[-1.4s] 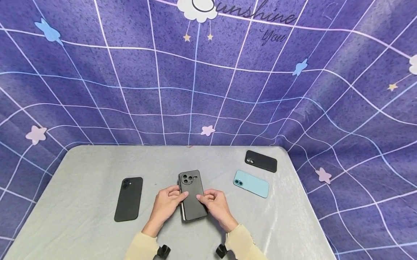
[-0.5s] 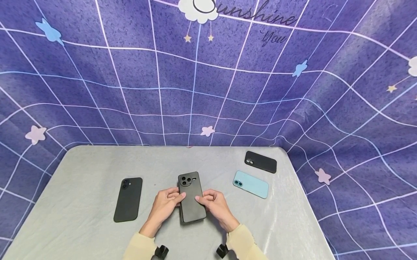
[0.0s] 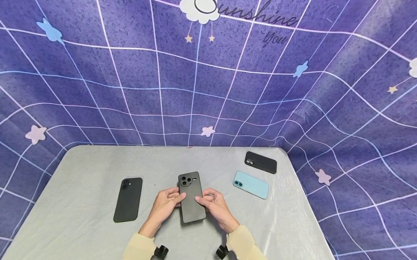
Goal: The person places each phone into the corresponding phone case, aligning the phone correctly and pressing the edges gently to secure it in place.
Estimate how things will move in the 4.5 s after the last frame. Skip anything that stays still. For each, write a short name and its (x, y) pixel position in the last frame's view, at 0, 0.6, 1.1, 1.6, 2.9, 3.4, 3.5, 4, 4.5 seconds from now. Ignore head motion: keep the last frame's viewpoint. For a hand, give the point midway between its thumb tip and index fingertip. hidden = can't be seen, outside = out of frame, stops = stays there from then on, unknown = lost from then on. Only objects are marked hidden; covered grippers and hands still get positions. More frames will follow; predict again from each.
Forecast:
dark gray phone with case and round camera module: (192, 197) (193, 198) (193, 206) (192, 216) (191, 202) stops
right hand: (193, 198) (195, 199) (196, 203) (194, 211) (197, 196) (203, 195) stops

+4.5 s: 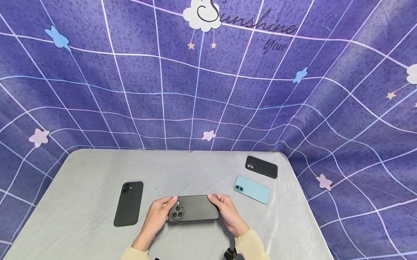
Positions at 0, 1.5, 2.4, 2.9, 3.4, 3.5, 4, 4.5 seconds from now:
dark gray phone with case and round camera module: (194, 208) (193, 208) (195, 205) (195, 206) (195, 206) (195, 206) (197, 204) (193, 199)

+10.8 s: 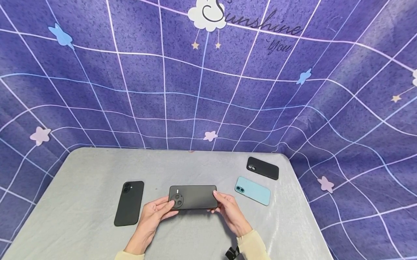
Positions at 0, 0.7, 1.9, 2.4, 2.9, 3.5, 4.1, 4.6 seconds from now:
right hand: (206, 194) (204, 200) (203, 204) (203, 205) (202, 204) (205, 209) (203, 209) (201, 204)

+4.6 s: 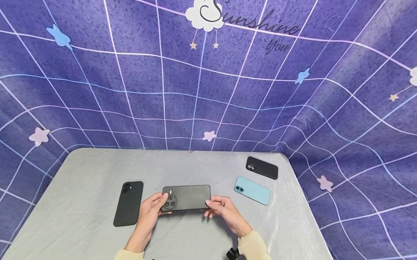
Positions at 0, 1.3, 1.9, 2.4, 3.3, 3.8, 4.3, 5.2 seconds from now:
dark gray phone with case and round camera module: (186, 198) (190, 196) (191, 196) (192, 198) (194, 204) (195, 207) (194, 214) (194, 214)
left hand: (165, 194) (168, 196) (168, 196) (169, 197) (172, 201) stops
right hand: (200, 204) (205, 202) (206, 203) (206, 204) (207, 195) (210, 199) (208, 202) (207, 203)

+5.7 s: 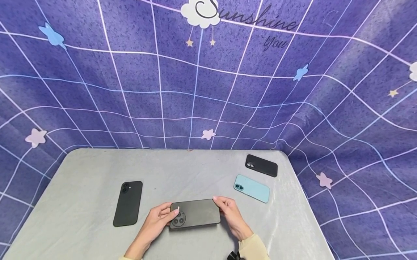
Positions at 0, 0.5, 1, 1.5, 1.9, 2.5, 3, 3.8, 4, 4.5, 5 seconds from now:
dark gray phone with case and round camera module: (195, 213) (193, 210) (189, 206) (187, 207) (183, 207) (184, 200) stops
left hand: (174, 206) (171, 207) (163, 198) (162, 194) (166, 186) (176, 178) (179, 175) (181, 178) (181, 178) (182, 180) (195, 178)
right hand: (208, 203) (207, 202) (202, 205) (205, 204) (215, 199) (230, 190) (239, 184) (249, 175) (251, 172) (255, 168) (258, 164)

